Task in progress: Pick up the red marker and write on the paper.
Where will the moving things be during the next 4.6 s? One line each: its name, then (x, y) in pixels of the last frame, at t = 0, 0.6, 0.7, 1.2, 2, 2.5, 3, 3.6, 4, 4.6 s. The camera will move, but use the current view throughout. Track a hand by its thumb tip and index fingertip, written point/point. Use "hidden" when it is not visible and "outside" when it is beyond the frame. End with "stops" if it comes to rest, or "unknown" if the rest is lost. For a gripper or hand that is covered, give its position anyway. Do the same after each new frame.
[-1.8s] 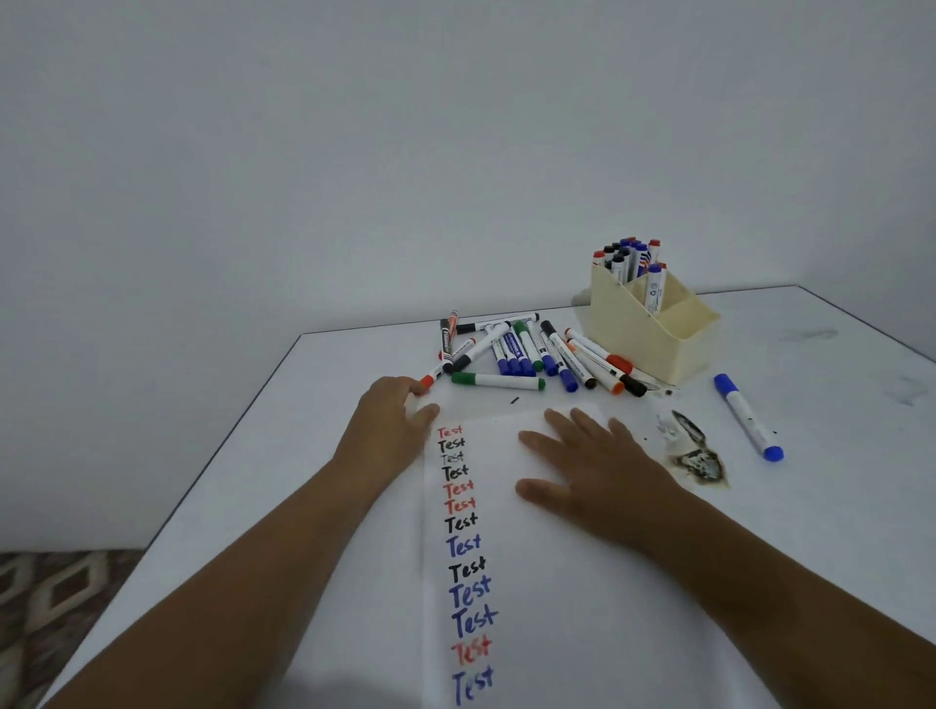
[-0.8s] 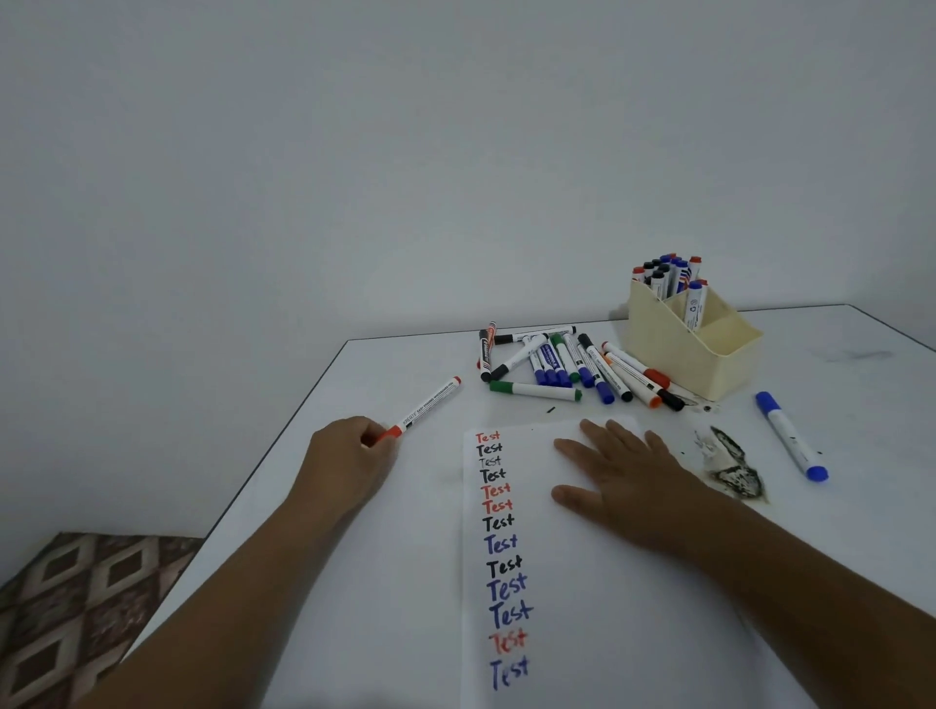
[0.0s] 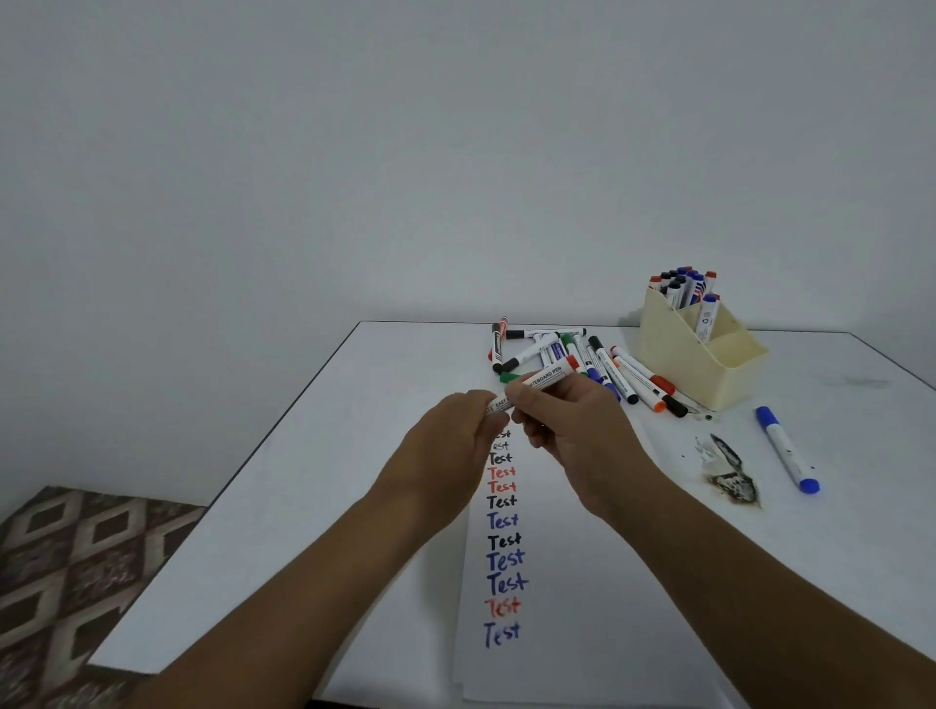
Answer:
white marker with red cap and red end: (532, 383) (575, 379) (569, 375) (509, 427) (511, 463) (511, 474) (599, 466) (548, 557) (548, 563) (555, 565)
left hand: (502, 410)/(501, 426) (455, 445)/(459, 394) (459, 452)/(457, 392) (475, 448)/(476, 388) (475, 479)/(503, 419) (488, 485)/(503, 426) (477, 632)/(485, 501) (476, 678)/(490, 545) stops
right hand: (514, 385)/(510, 390) (558, 374)/(560, 374) (556, 385)/(562, 386) (532, 440)/(527, 413) (532, 486)/(526, 460) (534, 494)/(527, 470) (550, 478)/(556, 477) (494, 621)/(515, 575) (494, 623)/(516, 575) (501, 622)/(524, 589)

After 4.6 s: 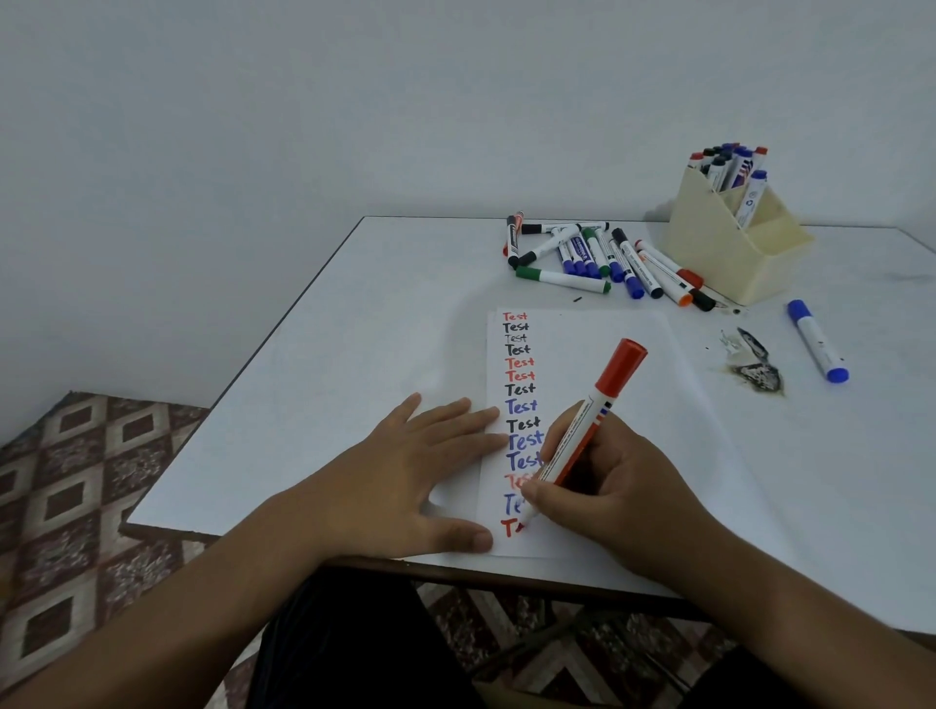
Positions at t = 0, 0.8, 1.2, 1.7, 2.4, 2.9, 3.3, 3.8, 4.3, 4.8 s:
white marker with red cap and red end: (582, 431) (589, 428) (594, 424) (594, 348) (562, 368) (649, 285) (633, 300) (613, 314) (680, 205) (838, 111)
left hand: (498, 537)/(511, 426) (498, 535)/(510, 425) (497, 535)/(511, 426) (496, 537)/(511, 425) (534, 379)/(524, 366) (496, 367)/(504, 290) (511, 365)/(520, 268) (517, 352)/(542, 283) (562, 326)/(540, 248) (531, 327)/(513, 291)
right hand: (522, 488)/(546, 459) (529, 482)/(555, 455) (531, 477)/(558, 449) (567, 397)/(551, 374) (577, 384)/(585, 366) (612, 318)/(626, 294) (613, 310)/(599, 302) (596, 325)/(582, 311) (661, 209)/(666, 187) (857, 86)/(888, 29)

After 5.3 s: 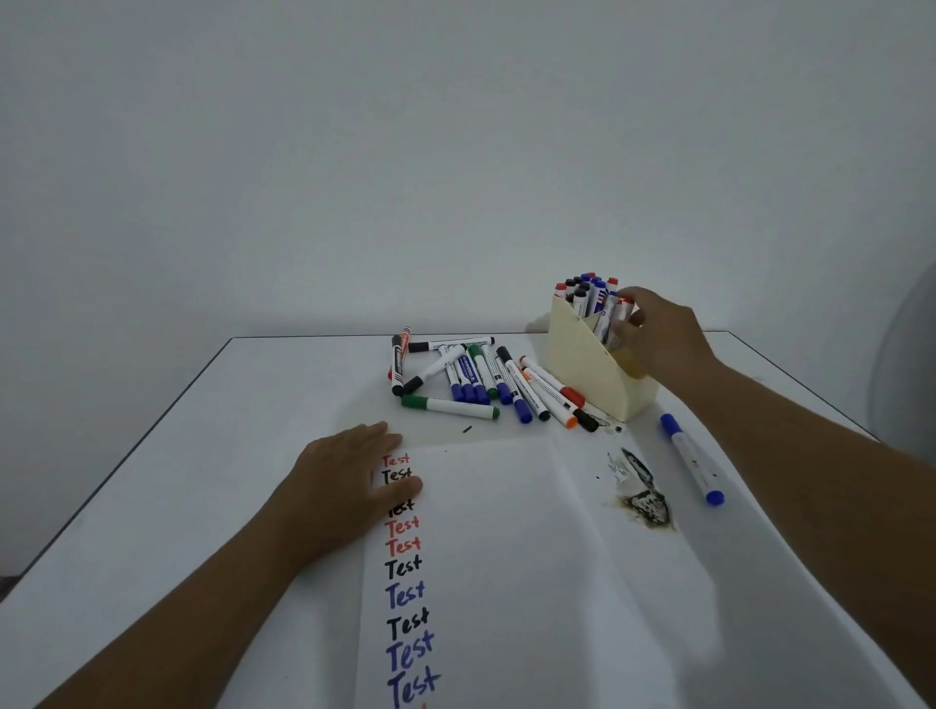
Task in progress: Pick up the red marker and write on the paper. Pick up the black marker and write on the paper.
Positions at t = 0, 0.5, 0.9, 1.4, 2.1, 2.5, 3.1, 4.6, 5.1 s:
white marker with black cap: (396, 364) (396, 364) (396, 364) (397, 363) (354, 371) (337, 412) (406, 458) (400, 525) (418, 524)
left hand: (418, 479)/(399, 431) (420, 479)/(398, 431) (372, 397)/(380, 383) (372, 388)/(397, 364) (359, 377)/(349, 381) (318, 434)/(335, 430) (361, 485)/(385, 467) (354, 544)/(384, 456) (385, 532)/(410, 474)
right hand: (617, 321)/(618, 297) (489, 429)/(487, 364) (445, 551)/(452, 470) (444, 549)/(450, 465) (448, 546)/(454, 466) (445, 549)/(451, 468) (407, 469)/(395, 443) (435, 545)/(420, 501) (442, 542)/(432, 518)

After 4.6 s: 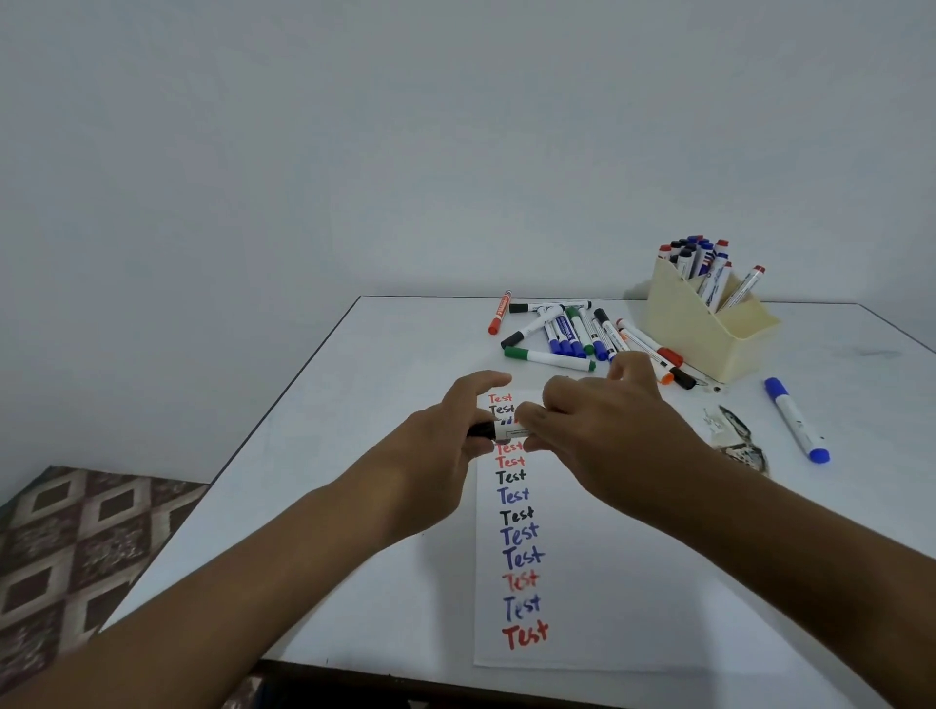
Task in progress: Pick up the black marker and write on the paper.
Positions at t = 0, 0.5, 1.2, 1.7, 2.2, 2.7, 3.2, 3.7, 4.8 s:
white marker with black cap: (515, 430) (527, 434) (530, 419) (590, 325) (571, 348) (570, 348) (577, 346) (581, 347) (601, 324)
left hand: (481, 436)/(506, 371) (503, 434)/(524, 390) (533, 433)/(507, 365) (505, 441)/(495, 388) stops
right hand: (540, 454)/(530, 416) (546, 454)/(539, 432) (544, 436)/(548, 416) (548, 345)/(575, 322) (537, 366)/(552, 358) (534, 368)/(545, 360) (542, 368)/(554, 362) (549, 370)/(558, 362) (566, 335)/(572, 329)

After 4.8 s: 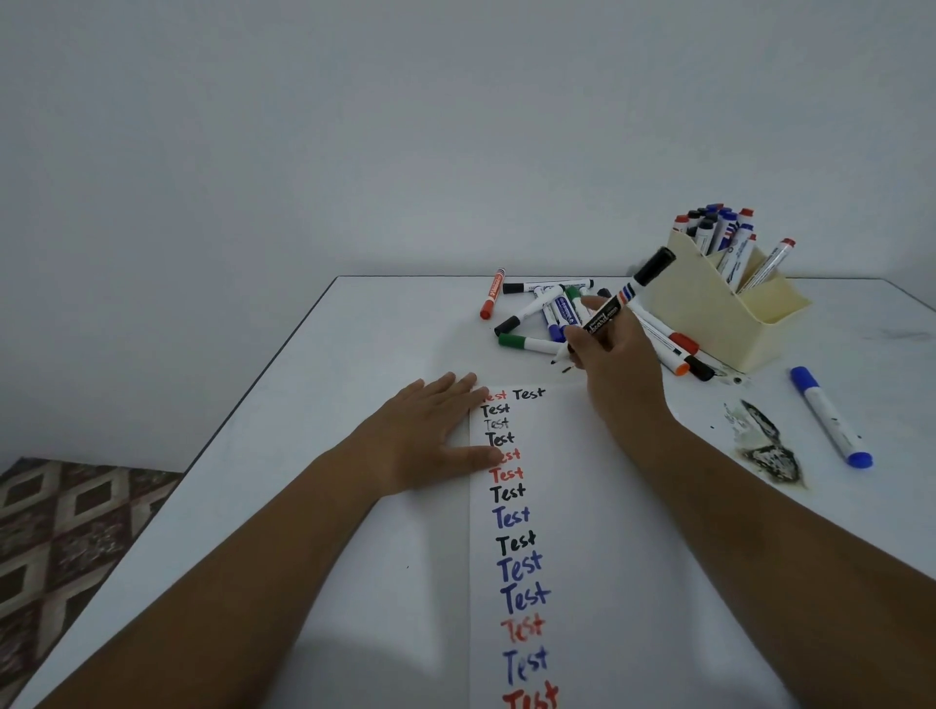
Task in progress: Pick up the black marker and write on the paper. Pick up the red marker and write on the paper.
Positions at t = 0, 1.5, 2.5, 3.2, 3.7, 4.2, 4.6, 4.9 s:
white marker with black cap: (611, 308) (583, 337) (526, 384) (808, 187) (743, 252) (749, 261) stops
left hand: (500, 451)/(487, 382) (463, 395)/(468, 374) (474, 401)/(469, 404) (505, 424)/(483, 371) (506, 427)/(485, 372) (506, 420)/(485, 374) (470, 319)/(473, 300) (496, 302)/(484, 282)
right hand: (571, 322)/(578, 315) (554, 353)/(557, 336) (513, 396)/(506, 381) (824, 173)/(853, 117) (731, 264)/(754, 227) (524, 411)/(536, 346) (520, 437)/(535, 375) (521, 436)/(535, 375)

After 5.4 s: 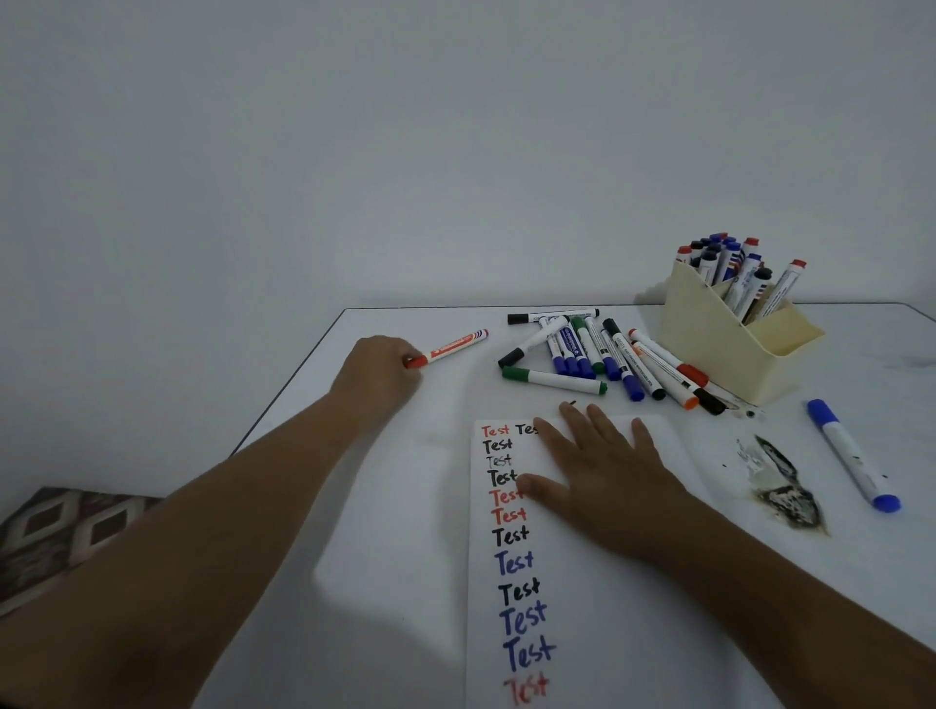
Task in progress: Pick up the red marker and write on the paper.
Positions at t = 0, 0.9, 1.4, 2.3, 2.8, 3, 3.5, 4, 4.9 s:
slim red-capped marker with orange label: (448, 348) (538, 381) (538, 390) (515, 426) (517, 426) (519, 432) (574, 351) (593, 382) (585, 385)
left hand: (408, 370)/(421, 363) (508, 409)/(509, 376) (502, 426)/(501, 381) (468, 429)/(485, 403) (472, 427)/(488, 410) (477, 432)/(493, 421) (496, 482)/(472, 405) (499, 509)/(483, 427) (498, 506)/(482, 428)
right hand: (524, 476)/(536, 411) (526, 385)/(518, 376) (529, 382)/(523, 387) (559, 438)/(545, 420) (563, 440)/(547, 428) (568, 439)/(547, 432) (557, 362)/(546, 369) (543, 406)/(564, 389) (539, 405)/(561, 396)

